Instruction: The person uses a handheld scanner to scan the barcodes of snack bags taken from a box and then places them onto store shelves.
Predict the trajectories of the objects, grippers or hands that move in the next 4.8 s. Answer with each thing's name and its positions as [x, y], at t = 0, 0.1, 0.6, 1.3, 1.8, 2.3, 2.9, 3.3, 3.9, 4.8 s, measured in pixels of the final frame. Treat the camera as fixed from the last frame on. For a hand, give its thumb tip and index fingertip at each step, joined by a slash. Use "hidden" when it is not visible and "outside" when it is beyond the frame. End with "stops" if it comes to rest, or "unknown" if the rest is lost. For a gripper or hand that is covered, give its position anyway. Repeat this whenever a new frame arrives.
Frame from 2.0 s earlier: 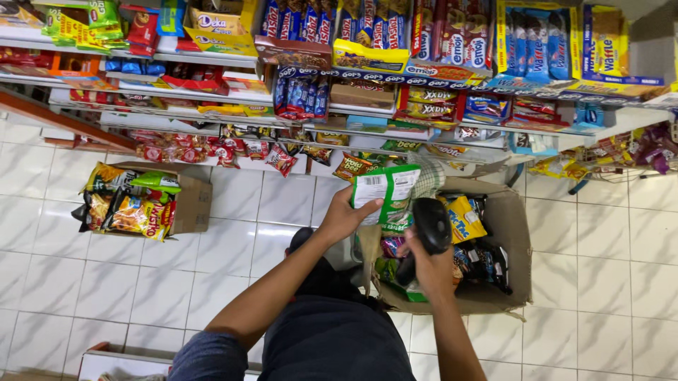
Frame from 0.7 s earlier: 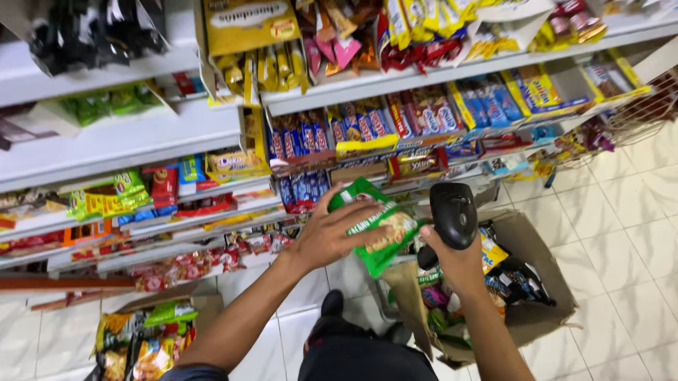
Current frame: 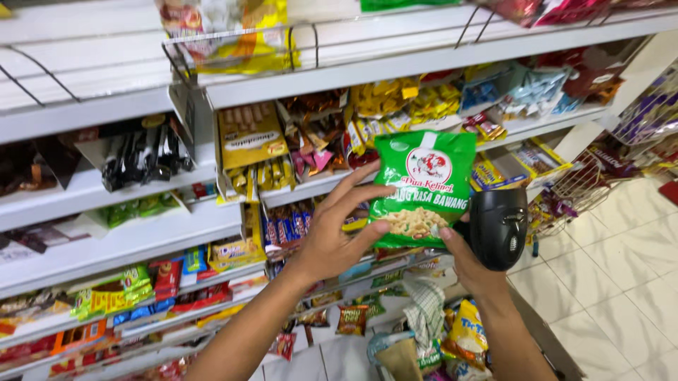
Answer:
black handheld barcode scanner: [498, 228] [505, 214] outside outside outside outside outside outside [511, 330] outside
green Dua Kelinci peanut bag: [423, 190] [434, 166] outside outside outside outside outside outside hidden hidden
green and white checkered cloth: [426, 309] [426, 309] [426, 309] [426, 309] [426, 309] [426, 309] [426, 309] [426, 309] [426, 309] outside
left hand: [383, 221]/[384, 189] [398, 201]/[402, 176] [445, 6]/outside [433, 5]/outside [428, 1]/outside [430, 2]/outside [432, 6]/outside [458, 39]/outside [442, 324]/[448, 304] outside/[491, 375]
right hand: [445, 232]/[465, 218] [449, 214]/[468, 199] [538, 40]/outside outside outside outside outside [527, 20]/outside [487, 336]/[490, 326] outside

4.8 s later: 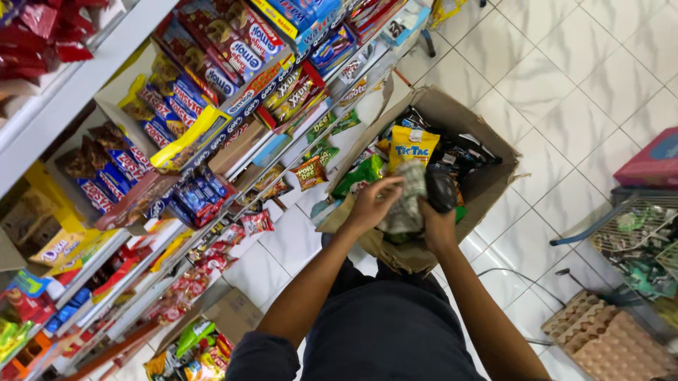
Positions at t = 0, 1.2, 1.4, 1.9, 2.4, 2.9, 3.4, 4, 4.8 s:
black handheld barcode scanner: [440, 189] [514, 190] [515, 189] [404, 205] [352, 217] [406, 163] [401, 164] [390, 179] [443, 212]
green Dua Kelinci peanut bag: [358, 177] [409, 180] [424, 164] [368, 189] [319, 184] [338, 189] [327, 197] [301, 201] [336, 212]
green and white checkered cloth: [404, 201] [465, 197] [462, 193] [398, 182] [334, 188] [384, 168] [369, 171] [354, 173] [412, 205]
left hand: [401, 192]/[403, 181] [412, 189]/[395, 165] [420, 175]/[392, 147] [373, 200]/[366, 175] [328, 206]/[315, 179] [339, 276]/[314, 215] [309, 215]/[296, 181] [283, 210]/[276, 195] [317, 212]/[313, 199]
right hand: [418, 200]/[425, 191] [487, 202]/[494, 189] [484, 199]/[491, 189] [396, 218]/[425, 183] [342, 224]/[358, 189] [383, 170]/[365, 160] [382, 179]/[362, 167] [368, 200]/[392, 174] [433, 231]/[449, 219]

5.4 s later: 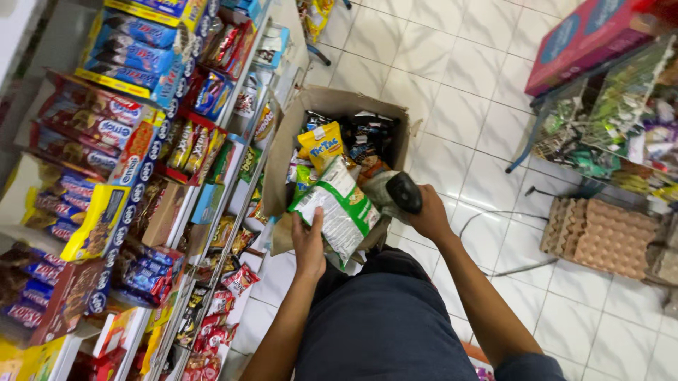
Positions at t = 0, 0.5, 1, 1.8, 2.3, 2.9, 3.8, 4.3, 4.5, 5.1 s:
black handheld barcode scanner: [404, 193] [356, 210] [288, 216] [197, 260] [224, 285] [259, 254] [221, 133] outside outside hidden
green Dua Kelinci peanut bag: [336, 210] [314, 192] [283, 237] [223, 278] [197, 280] [186, 281] [174, 216] outside hidden hidden
green and white checkered cloth: [381, 193] [398, 170] stops
left hand: [317, 210]/[308, 201] [311, 207]/[307, 199] [287, 232]/[266, 213] [213, 273]/[225, 266] [181, 299]/[195, 283] [177, 332]/[182, 304] [153, 270]/[131, 242] outside unknown
right hand: [402, 207]/[408, 190] [352, 238]/[349, 220] [301, 222]/[276, 199] [224, 273]/[187, 254] [229, 310]/[236, 297] [225, 231]/[236, 243] [221, 190]/[205, 148] outside unknown

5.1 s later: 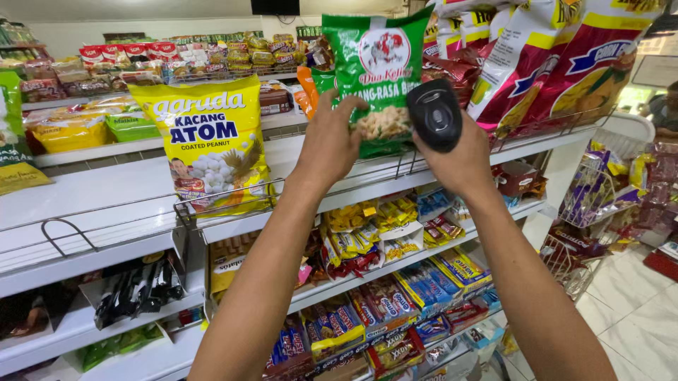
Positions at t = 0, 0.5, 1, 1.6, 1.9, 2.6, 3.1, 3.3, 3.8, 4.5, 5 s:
black handheld barcode scanner: [434, 114] [423, 122] [428, 126] [533, 320] outside outside outside outside outside outside outside
green Dua Kelinci peanut bag: [378, 83] [376, 107] [381, 107] hidden hidden hidden hidden hidden hidden hidden hidden
left hand: [362, 129]/[363, 102] [388, 141]/[370, 158] [404, 151]/[373, 163] [483, 338]/[488, 321] outside outside outside outside outside outside outside
right hand: [413, 134]/[427, 111] [407, 152]/[408, 136] [411, 154]/[408, 135] [501, 326]/[497, 303] outside outside outside outside outside outside outside

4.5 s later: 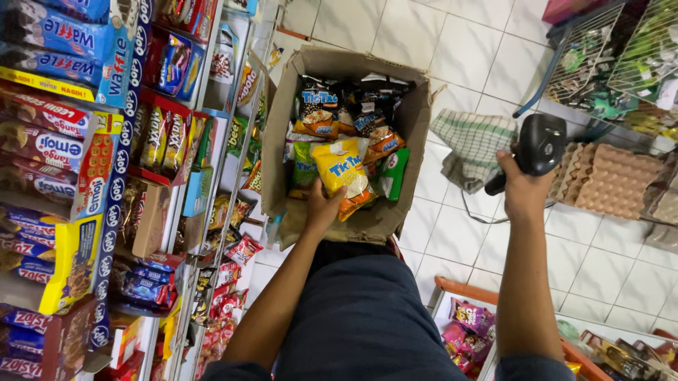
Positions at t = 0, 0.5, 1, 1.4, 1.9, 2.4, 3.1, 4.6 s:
black handheld barcode scanner: [538, 145] [498, 159] [494, 189] [486, 179] [336, 207] outside outside [308, 329]
green Dua Kelinci peanut bag: [393, 174] [393, 174] [384, 169] [376, 184] [294, 248] outside outside outside
green and white checkered cloth: [474, 145] [442, 163] [443, 190] [440, 194] [311, 267] outside outside outside
yellow Tic Tac snack bag: [343, 175] [332, 145] [345, 150] stops
left hand: [345, 189]/[334, 179] [350, 182]/[322, 154] [379, 197]/[379, 189] [367, 190]/[353, 171] [304, 261]/[284, 242] outside outside outside
right hand: [499, 155]/[515, 145] [466, 170]/[478, 161] [466, 198]/[476, 190] [458, 196]/[465, 187] [329, 249]/[327, 225] outside outside [315, 355]/[317, 336]

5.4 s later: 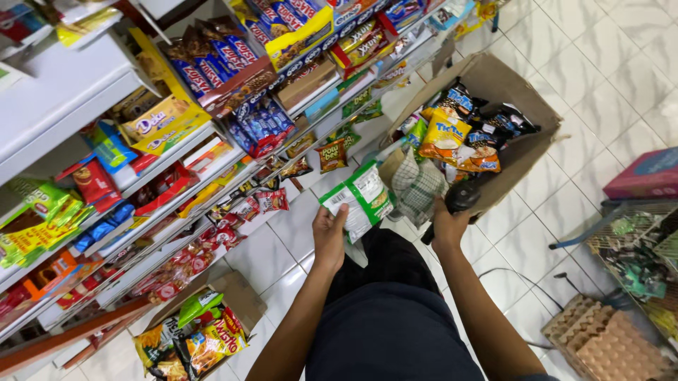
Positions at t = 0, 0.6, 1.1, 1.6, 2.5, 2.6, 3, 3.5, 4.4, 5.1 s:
black handheld barcode scanner: [461, 198] [379, 210] [405, 147] [402, 142] [389, 153] [391, 153] [395, 108] hidden hidden outside
green Dua Kelinci peanut bag: [357, 201] [349, 187] [355, 181] [332, 167] [327, 170] [327, 164] [335, 90] hidden hidden hidden
left hand: [344, 206]/[344, 197] [343, 203]/[348, 206] [330, 214]/[348, 205] [312, 171]/[307, 160] [276, 150]/[298, 167] [276, 147]/[294, 161] [283, 73]/[297, 75] unknown
right hand: [437, 198]/[447, 195] [366, 234]/[365, 226] [389, 177]/[383, 165] [374, 166]/[382, 151] [364, 184]/[371, 166] [365, 177]/[374, 157] [362, 118]/[381, 99] unknown

